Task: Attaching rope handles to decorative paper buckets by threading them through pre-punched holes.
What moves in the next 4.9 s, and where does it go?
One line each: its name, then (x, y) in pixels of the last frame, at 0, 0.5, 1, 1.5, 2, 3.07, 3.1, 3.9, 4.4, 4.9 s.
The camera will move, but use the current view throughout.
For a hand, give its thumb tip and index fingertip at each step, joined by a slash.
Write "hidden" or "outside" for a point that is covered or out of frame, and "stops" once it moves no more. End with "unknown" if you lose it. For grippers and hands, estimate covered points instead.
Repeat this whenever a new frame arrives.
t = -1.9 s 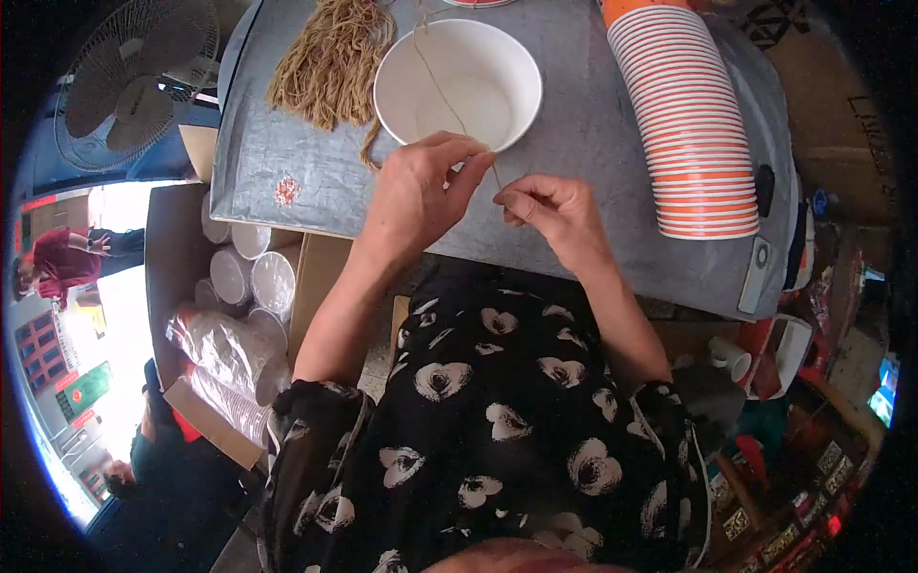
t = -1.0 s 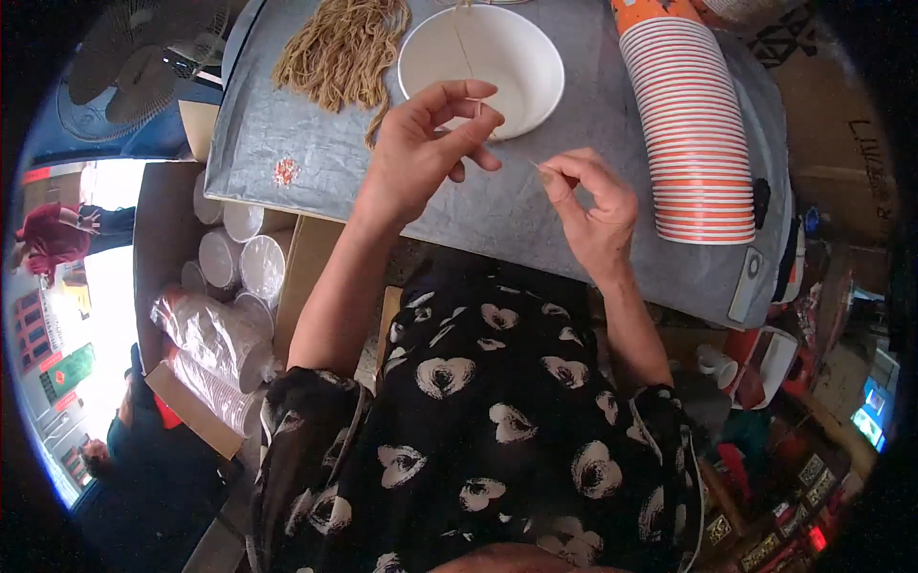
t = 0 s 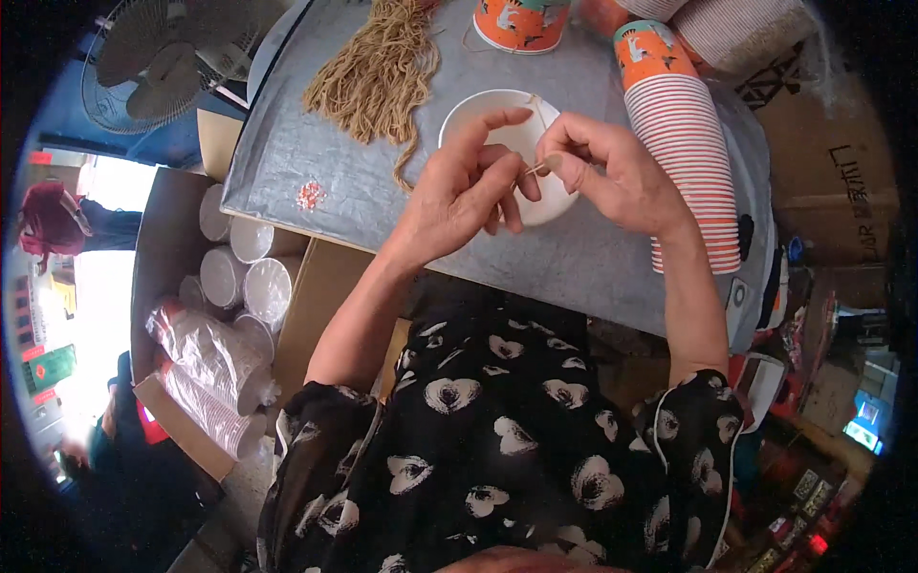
orange Halloween paper bucket: (508, 155) (559, 150) (560, 154) (561, 156) (551, 162) (548, 166) stops
thin jute rope handle: (535, 166) (547, 151) (554, 149) (554, 160) (545, 151) (539, 152) (532, 153) (537, 166) (544, 164) (550, 165)
left hand: (518, 155)/(521, 118) (534, 154)/(536, 165) (539, 157)/(541, 164) (534, 160)/(531, 168) (530, 162)/(530, 156) (520, 161)/(515, 154) (521, 162)/(517, 154) (526, 170)/(527, 162) (533, 173)/(532, 167) (537, 172)/(537, 171)
right hand: (552, 166)/(557, 168) (565, 147)/(569, 152) (571, 137)/(568, 144) (576, 152)/(573, 160) (558, 140)/(551, 144) (563, 166)/(556, 156) (559, 173)/(555, 159) (547, 178)/(549, 170) (550, 169)/(546, 173) (563, 158)/(552, 164)

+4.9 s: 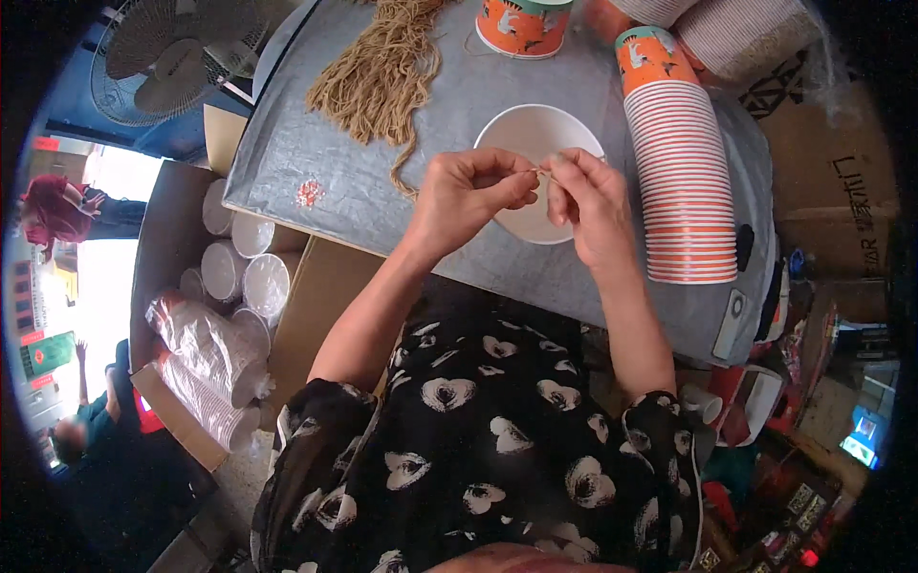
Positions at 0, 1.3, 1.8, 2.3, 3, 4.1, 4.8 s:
right hand: (554, 162)/(544, 168) (540, 181)/(538, 185) (546, 174)/(540, 182) (546, 177)/(540, 183) (551, 173)/(540, 176) (560, 163)/(552, 172) (567, 168)/(561, 169)

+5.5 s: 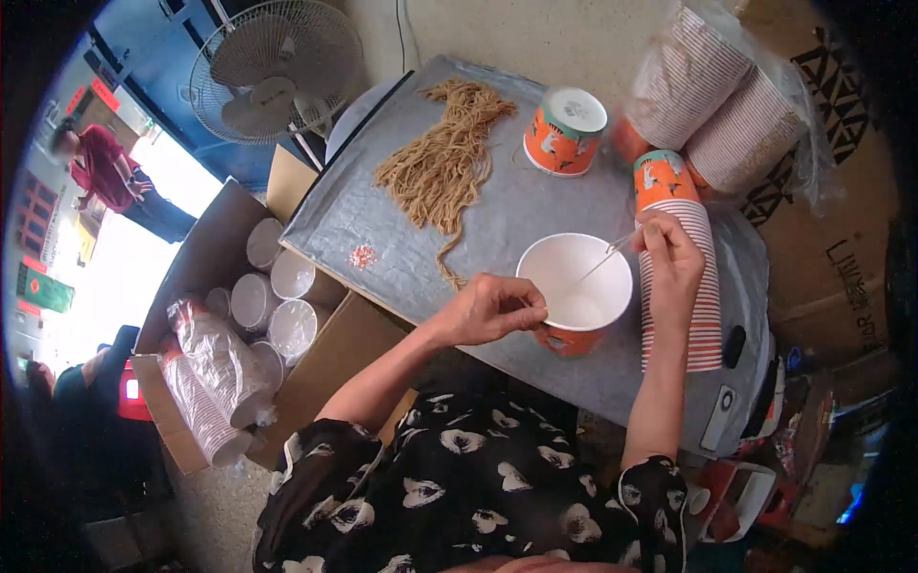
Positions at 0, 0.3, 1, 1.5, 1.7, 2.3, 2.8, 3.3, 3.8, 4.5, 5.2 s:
orange Halloween paper bucket: (574, 292) (591, 258) (601, 301) (642, 267) (667, 203) (667, 206) (608, 121) (576, 137) (579, 158) (573, 164) (585, 184)
orange Halloween paper bucket: (565, 132) (565, 132) (565, 132) (565, 132) (565, 132) (565, 132) (565, 132) (565, 132) (565, 132) (565, 132) (569, 218)
thin jute rope handle: (600, 264) (554, 203) hidden hidden hidden (577, 209) (544, 104) (522, 146) (528, 176) (530, 183) (538, 197)
left hand: (540, 311)/(538, 311) (522, 256)/(533, 262) (576, 153)/(581, 134) (560, 154)/(568, 147) (559, 151)/(563, 159) (564, 187)/(576, 200) (532, 85)/(543, 85) (519, 138)/(525, 144) (522, 163)/(526, 170) (524, 163)/(525, 167) (531, 183)/(534, 188)
right hand: (649, 229)/(643, 223) (653, 286)/(663, 239) (627, 344)/(672, 281) (668, 318)/(717, 230) (710, 228)/(728, 178) (711, 230)/(714, 162) (627, 124)/(642, 62) (572, 125)/(590, 77) (576, 144)/(583, 93) (566, 152)/(581, 102) (590, 184)/(581, 130)

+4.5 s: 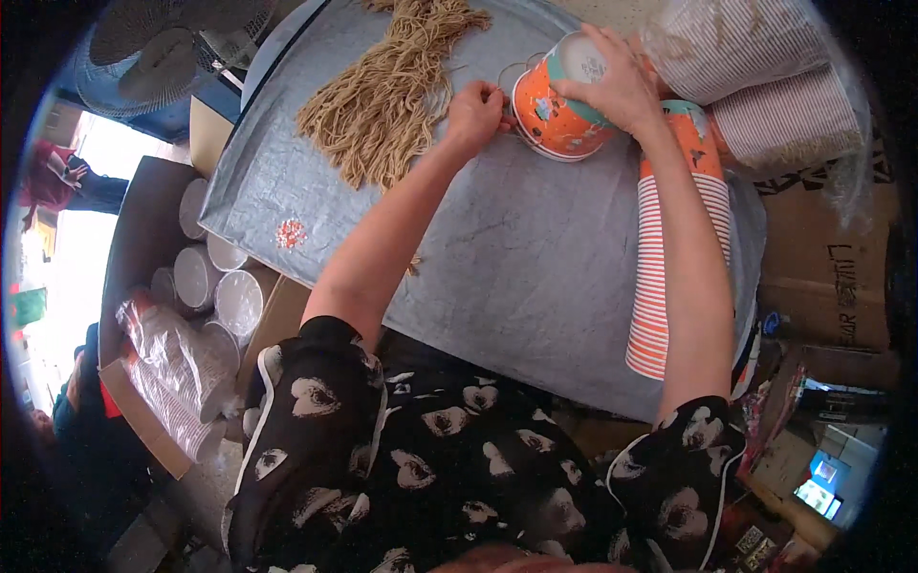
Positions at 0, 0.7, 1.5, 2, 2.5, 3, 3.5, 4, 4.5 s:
orange Halloween paper bucket: (565, 97) (581, 127) (567, 145) (570, 70) stops
orange Halloween paper bucket: (552, 153) (558, 187) (544, 198) (555, 123) (546, 116) stops
thin jute rope handle: (505, 117) (516, 138) (509, 116) (523, 116) stops
left hand: (499, 90)/(500, 94) (507, 118)/(511, 125) (506, 87)/(503, 101) (520, 139)/(515, 131) (497, 290)/(505, 257) (489, 286)/(497, 258) (389, 243)/(381, 210) (440, 143)/(433, 106) (446, 79)/(435, 47)
right hand: (560, 87)/(588, 23) (591, 135)/(586, 62) (581, 164)/(580, 82) (559, 67)/(601, 19) (516, 270)/(525, 248) (508, 290)/(516, 271) (506, 304)/(509, 286) stops

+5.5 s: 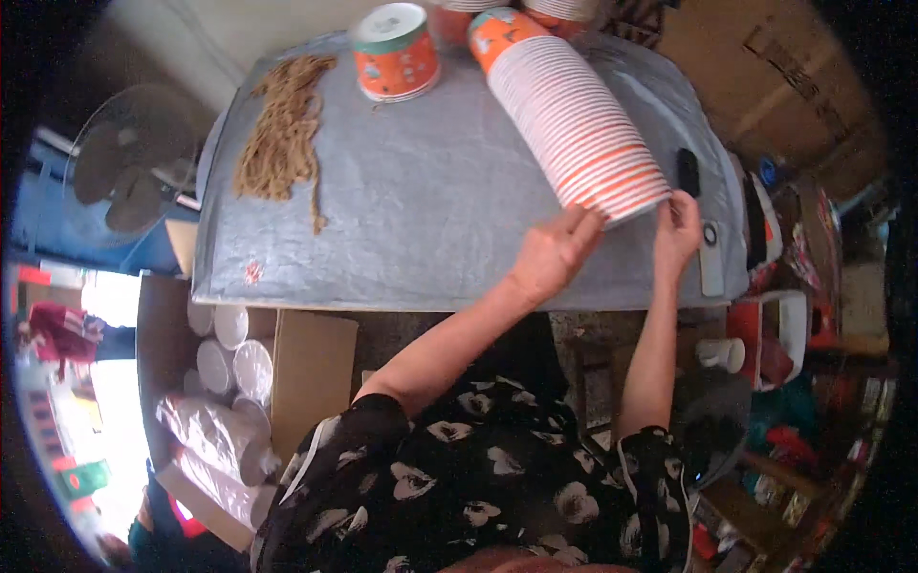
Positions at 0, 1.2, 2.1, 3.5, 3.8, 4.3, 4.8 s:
orange Halloween paper bucket: (625, 212) (635, 283) (363, 135) (363, 135) (363, 135) (363, 135) (472, 213)
thin jute rope handle: hidden hidden hidden (355, 232) (342, 217) (436, 275) (599, 343)
left hand: (593, 236)/(596, 217) (594, 258)/(615, 218) (317, 220)/(311, 223) (336, 169)/(323, 153) (338, 148)/(327, 126) (331, 145)/(322, 122) (580, 278)/(608, 253)
right hand: (662, 197)/(668, 190) (712, 273)/(712, 267) (456, 264)/(459, 261) (353, 220)/(354, 228) (358, 236)/(361, 243) (509, 344)/(513, 344) (675, 373)/(674, 371)

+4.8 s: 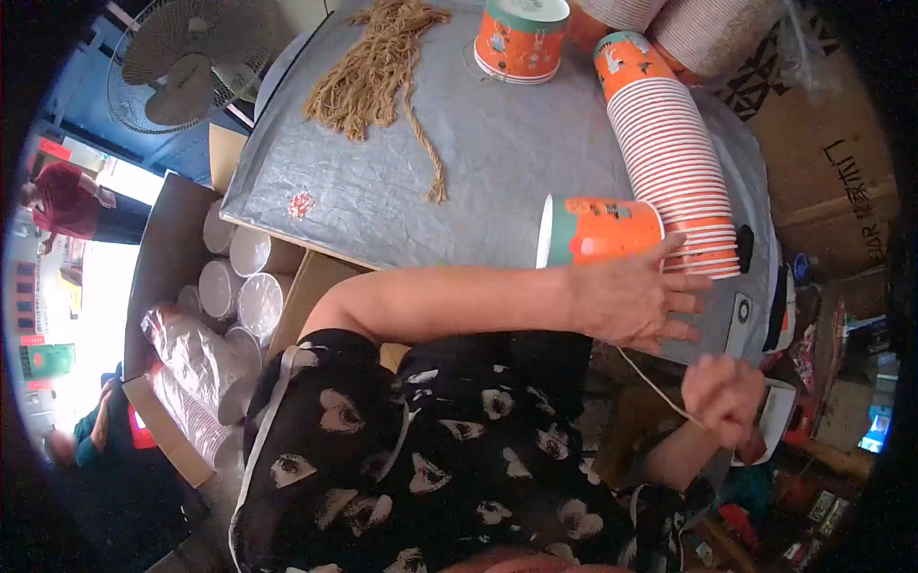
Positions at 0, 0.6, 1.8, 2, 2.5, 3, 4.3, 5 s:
orange Halloween paper bucket: (602, 236) (476, 111) (512, 165) (512, 165) (512, 165) (512, 165) (505, 167) (511, 235)
thin jute rope handle: (653, 384) (592, 389) (569, 341) (566, 336) (533, 280) (523, 322) (568, 291) (525, 229)
left hand: (648, 318)/(678, 304) (486, 171)/(467, 157) (548, 299)/(556, 262) (534, 279)/(539, 263) (497, 243)/(508, 240) (501, 257)/(509, 256) (482, 203)/(486, 192) (478, 207)/(488, 200)
right hand: (710, 428)/(707, 425) (676, 412)/(674, 410) (567, 286)/(557, 287) (580, 258)/(556, 256) (550, 290)/(545, 293) (554, 285)/(560, 257) (605, 262)/(607, 258) (528, 235)/(534, 226)

